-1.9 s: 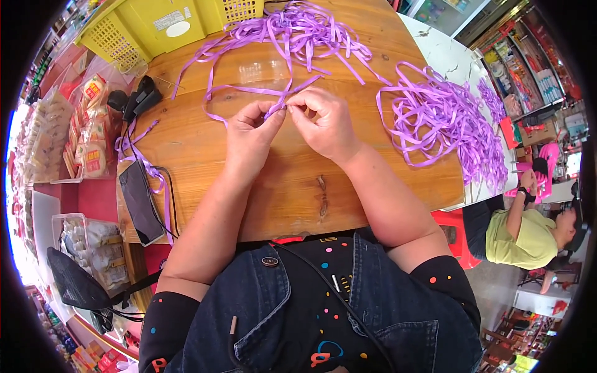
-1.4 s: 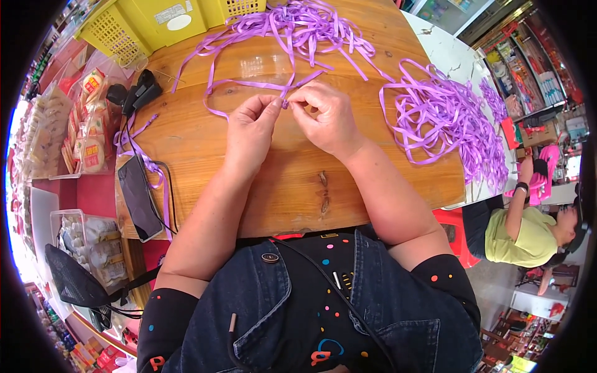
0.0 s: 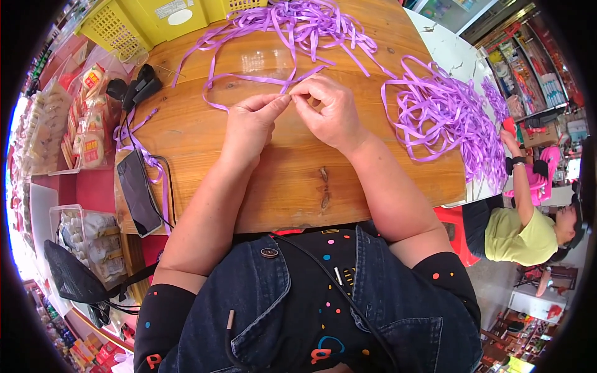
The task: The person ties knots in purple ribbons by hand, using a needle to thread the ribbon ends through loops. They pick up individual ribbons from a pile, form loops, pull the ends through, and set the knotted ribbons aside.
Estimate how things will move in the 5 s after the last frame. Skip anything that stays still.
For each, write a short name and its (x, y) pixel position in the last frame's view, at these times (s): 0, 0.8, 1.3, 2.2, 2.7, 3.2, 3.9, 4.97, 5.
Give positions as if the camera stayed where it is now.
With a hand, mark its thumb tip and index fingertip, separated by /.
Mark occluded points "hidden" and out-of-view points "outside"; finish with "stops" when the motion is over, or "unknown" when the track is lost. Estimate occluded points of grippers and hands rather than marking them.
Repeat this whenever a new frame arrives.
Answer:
purple ribbon: (283, 90) (281, 92) (284, 94) (290, 96) (311, 63) (307, 66) (317, 87) (303, 126) (304, 125)
left hand: (284, 98)/(285, 102) (281, 98)/(285, 102) (286, 100)/(289, 106) (277, 98)/(283, 94) (210, 78)/(216, 71) (195, 85)/(199, 77) (276, 86)/(298, 93) (171, 102)/(180, 99) (168, 104)/(177, 101)
right hand: (298, 97)/(297, 95) (297, 99)/(292, 95) (305, 95)/(304, 91) (310, 93)/(303, 91) (413, 61)/(409, 58) (429, 70)/(426, 65) (305, 98)/(302, 91) (449, 135)/(442, 135) (448, 134)/(441, 135)

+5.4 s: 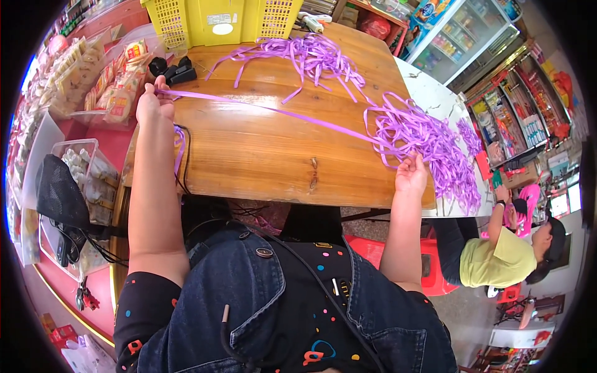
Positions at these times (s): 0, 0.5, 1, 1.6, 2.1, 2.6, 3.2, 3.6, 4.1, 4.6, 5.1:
purple ribbon: (287, 114) (301, 149) (317, 161) stops
left hand: (146, 84)/(157, 79) (229, 84)/(236, 83) (297, 131)/(304, 130) (305, 142)/(309, 140) (307, 144)/(310, 146) (308, 144)/(311, 146) (310, 146)/(315, 148) (310, 143)/(316, 143) (306, 141)/(313, 146) (308, 145)/(308, 154) (309, 151)/(311, 162)
right hand: (421, 153)/(417, 151) (382, 136)/(379, 124) (332, 151)/(329, 135) (320, 152)/(320, 147) (319, 153)/(319, 150) (320, 152)/(322, 150) (322, 151)/(324, 151) (322, 151)/(323, 148) (321, 153)/(322, 148) (318, 156)/(316, 148) (317, 156)/(315, 153)

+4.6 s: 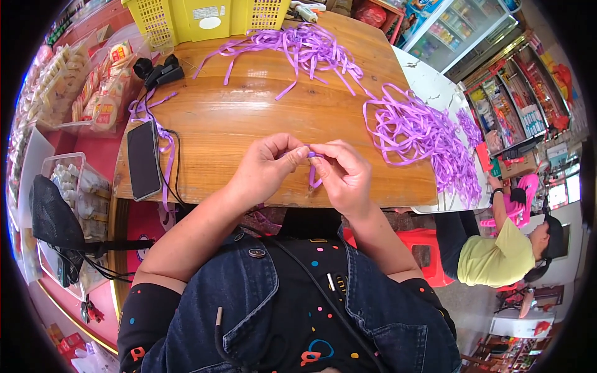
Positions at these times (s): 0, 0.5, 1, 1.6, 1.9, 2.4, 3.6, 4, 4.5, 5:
left hand: (307, 149)/(307, 157) (309, 154)/(311, 166) (309, 158)/(312, 162) (306, 155)/(309, 163) (306, 155)/(309, 165) (306, 151)/(310, 167) (311, 156)/(312, 170) (303, 145)/(310, 174) (302, 148)/(313, 158) (306, 154)/(316, 161)

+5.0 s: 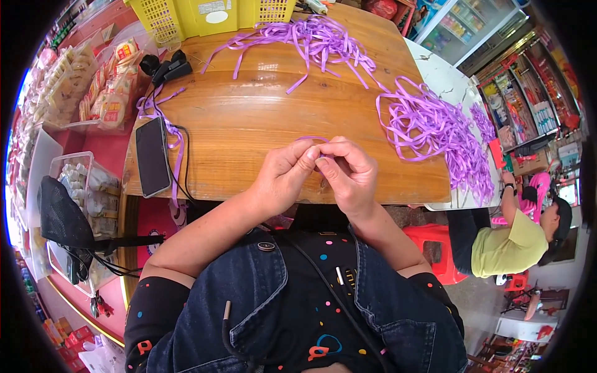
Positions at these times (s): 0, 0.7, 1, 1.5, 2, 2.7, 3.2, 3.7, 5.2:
left hand: (317, 150)/(327, 157) (315, 142)/(324, 163) (313, 142)/(319, 168) (313, 144)/(315, 170) (312, 142)/(309, 172) (316, 153)/(311, 174) (310, 141)/(312, 172) (315, 148)/(317, 159) (312, 145)/(316, 168)
right hand: (319, 159)/(319, 153) (327, 154)/(319, 147) (328, 155)/(322, 148) (327, 156)/(324, 154) (324, 158)/(324, 157) (322, 161)/(324, 164) (325, 157)/(324, 157) (327, 156)/(326, 150) (323, 161)/(320, 157)

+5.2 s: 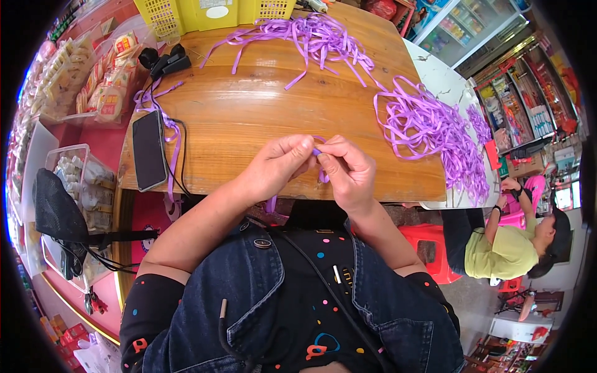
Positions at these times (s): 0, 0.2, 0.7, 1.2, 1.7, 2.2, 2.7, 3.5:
purple ribbon: (316, 153) (316, 147) (417, 128) (411, 132) (413, 135) hidden hidden hidden
purple ribbon: (306, 60) (306, 60) (306, 60) (306, 60) (306, 60) (306, 60) (306, 60) (302, 76)
left hand: (311, 140)/(314, 163) (302, 128)/(311, 150) (292, 122)/(295, 117) (310, 127)/(312, 121) (303, 130)/(304, 125) (301, 131)/(304, 126) (314, 107)/(312, 102) (298, 79)/(308, 89)
right hand: (322, 156)/(319, 153) (327, 152)/(322, 146) (425, 128)/(429, 124) (415, 129)/(416, 124) (421, 129)/(420, 129) (361, 140)/(361, 138) (409, 108)/(412, 104) (311, 95)/(309, 92)

